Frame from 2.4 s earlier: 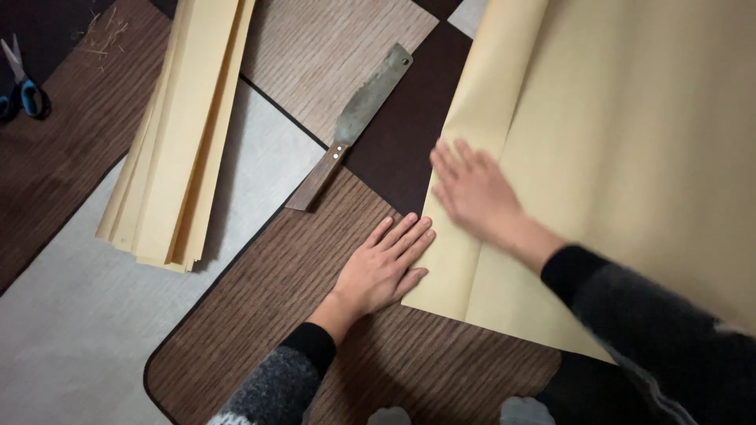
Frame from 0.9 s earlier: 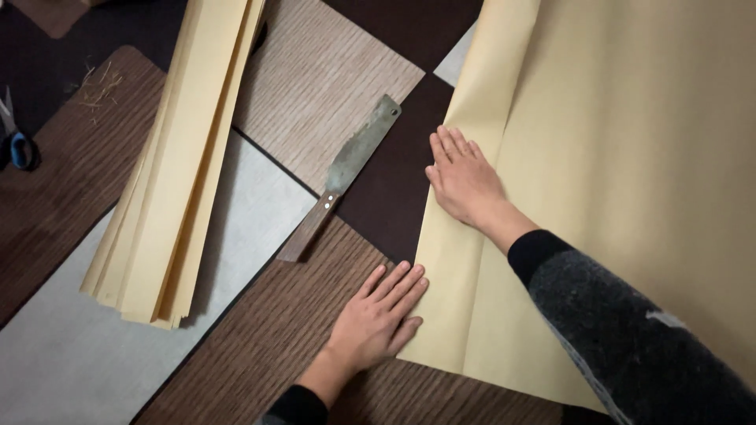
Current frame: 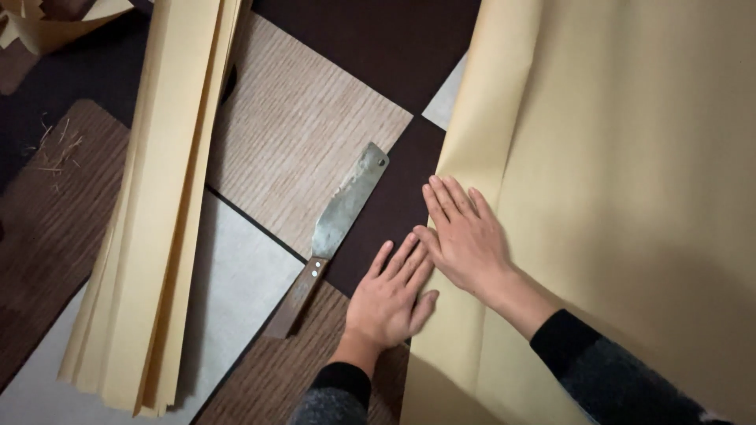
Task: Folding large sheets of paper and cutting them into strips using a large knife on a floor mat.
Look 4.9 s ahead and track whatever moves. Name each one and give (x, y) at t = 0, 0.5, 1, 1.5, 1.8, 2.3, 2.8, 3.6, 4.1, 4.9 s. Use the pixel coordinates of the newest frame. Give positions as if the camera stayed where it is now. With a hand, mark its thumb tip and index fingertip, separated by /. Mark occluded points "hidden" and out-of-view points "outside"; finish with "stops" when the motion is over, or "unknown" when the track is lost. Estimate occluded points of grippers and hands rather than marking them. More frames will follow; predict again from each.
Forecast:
long tan paper strip: (469, 207) (469, 200) (470, 190) (475, 186) (472, 186) (470, 193) (471, 193) (474, 196) (476, 196) (477, 202)
right hand: (418, 229)/(428, 187) (422, 186)/(437, 146) (423, 129)/(443, 92) (418, 163)/(437, 121) (422, 129)/(437, 90) (428, 89)/(449, 51) (431, 51)/(453, 14) (426, 52)/(456, 13) (430, 38)/outside (430, 39)/outside

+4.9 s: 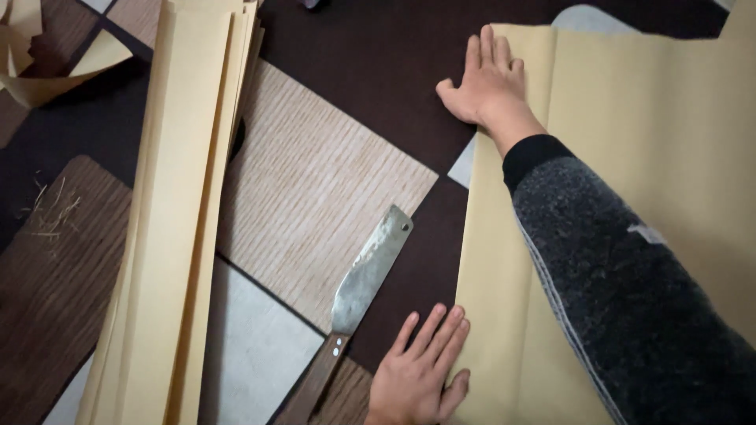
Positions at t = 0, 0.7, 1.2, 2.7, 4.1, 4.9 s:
large knife with wooden handle: (350, 309) (350, 309) (350, 309) (350, 309) (362, 413) outside
long tan paper strip: (496, 242) (474, 259) stops
left hand: (466, 374)/(465, 320) (478, 383)/(467, 324) (474, 375)/(465, 318) outside outside/(338, 422) outside
right hand: (449, 84)/(478, 38) (429, 233)/(447, 191) (480, 341)/(473, 298) (463, 401)/(468, 342) (457, 402)/(461, 345) (461, 404)/(460, 348)

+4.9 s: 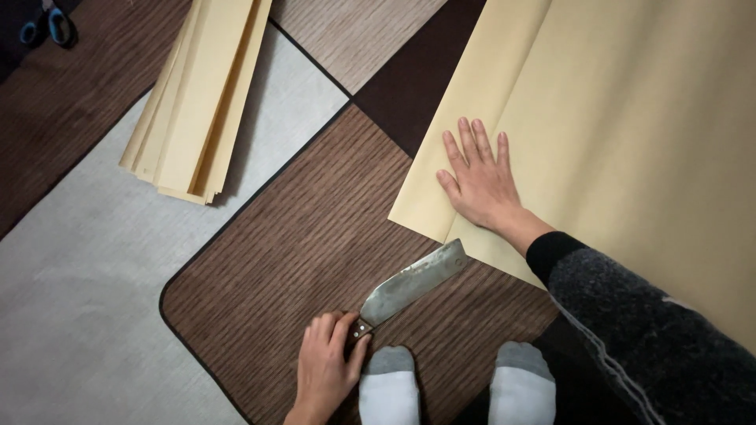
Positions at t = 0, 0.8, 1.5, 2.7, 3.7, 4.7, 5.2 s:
large knife with wooden handle: (384, 305) (376, 277) (372, 279) (367, 279) (372, 266) (380, 227) (382, 215)
left hand: (367, 339)/(355, 315) (377, 309)/(360, 293) (374, 313)/(355, 297) (366, 314)/(348, 296) (370, 300)/(352, 282) (378, 258)/(362, 241) (380, 245)/(363, 227)

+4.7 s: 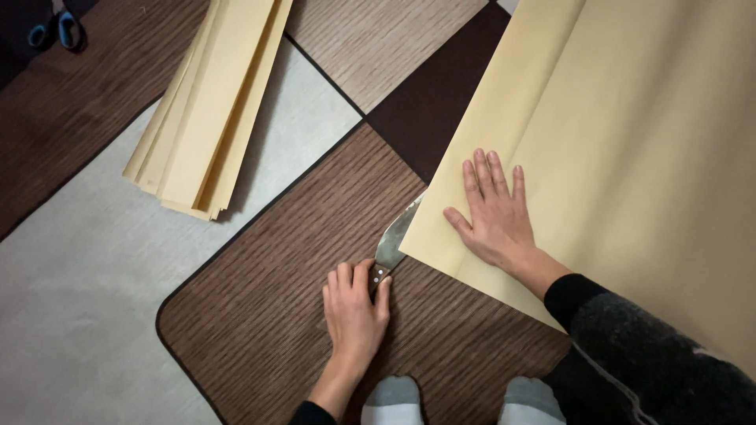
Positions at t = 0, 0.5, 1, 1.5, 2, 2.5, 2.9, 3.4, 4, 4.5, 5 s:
large knife with wooden handle: (390, 248) (392, 236) (390, 236) (390, 236) (385, 232) (386, 236) (388, 229) (398, 207) (404, 187) (414, 162) (423, 143)
left hand: (386, 280)/(370, 261) (388, 266)/(372, 248) (447, 277)/(448, 245) (438, 275)/(442, 244) (385, 263)/(366, 241) (383, 266)/(366, 247) (386, 258)/(368, 239) (394, 238)/(374, 218) (400, 217)/(382, 197) (406, 193)/(390, 173) (417, 178)/(402, 158)
right hand: (449, 209)/(470, 161) (449, 208)/(471, 161) (450, 208)/(471, 160) (479, 103)/(495, 66) (477, 100)/(497, 62) (479, 98)/(499, 60) (480, 97)/(499, 61) (484, 96)/(501, 60) (485, 95)/(507, 57) (487, 94)/(514, 54) (485, 94)/(515, 52)

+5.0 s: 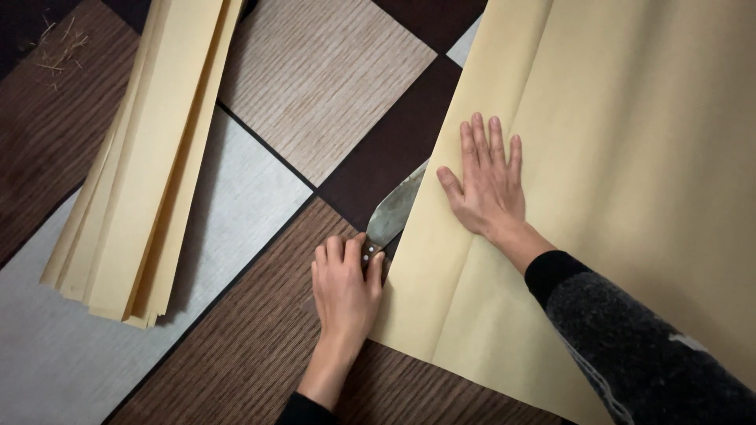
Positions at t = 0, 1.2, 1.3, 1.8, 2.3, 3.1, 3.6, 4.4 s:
large knife with wooden handle: (384, 224) (403, 160) (396, 163) (396, 163) (396, 163) (400, 176) (402, 165) (416, 126)
left hand: (382, 258)/(365, 239) (410, 199)/(401, 167) (440, 210)/(446, 186) (443, 222)/(445, 191) (438, 219)/(439, 187) (394, 212)/(377, 188) (398, 202)/(380, 180) (409, 163)/(394, 140)
right hand: (442, 169)/(466, 125) (442, 170)/(468, 125) (444, 168)/(468, 125) (474, 78)/(489, 44) (475, 73)/(495, 35) (478, 72)/(496, 35) (481, 69)/(498, 34) (481, 68)/(506, 28)

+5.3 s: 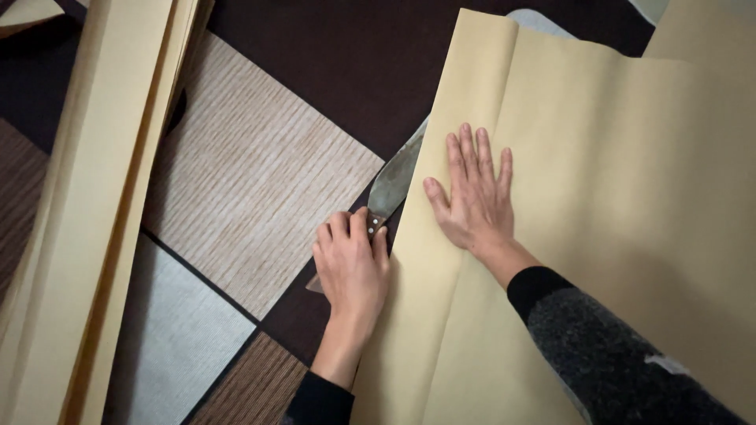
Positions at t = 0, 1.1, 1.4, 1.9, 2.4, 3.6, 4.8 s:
large knife with wooden handle: (384, 198) (405, 128) (409, 112) (415, 86) (422, 71) (330, 237) (330, 237)
long tan paper strip: (430, 242) (430, 242) (430, 242) (430, 242) (430, 242) (436, 246) (379, 235)
left hand: (386, 232)/(366, 212) (404, 164)/(384, 146) (408, 150)/(389, 131) (412, 125)/(395, 110) (418, 111)/(400, 98) (349, 362)/(320, 321) outside
right hand: (428, 181)/(452, 137) (426, 182)/(450, 138) (426, 181)/(451, 138) (425, 183)/(449, 137) (426, 182)/(451, 137) (435, 191)/(448, 200) (426, 290)/(419, 275)

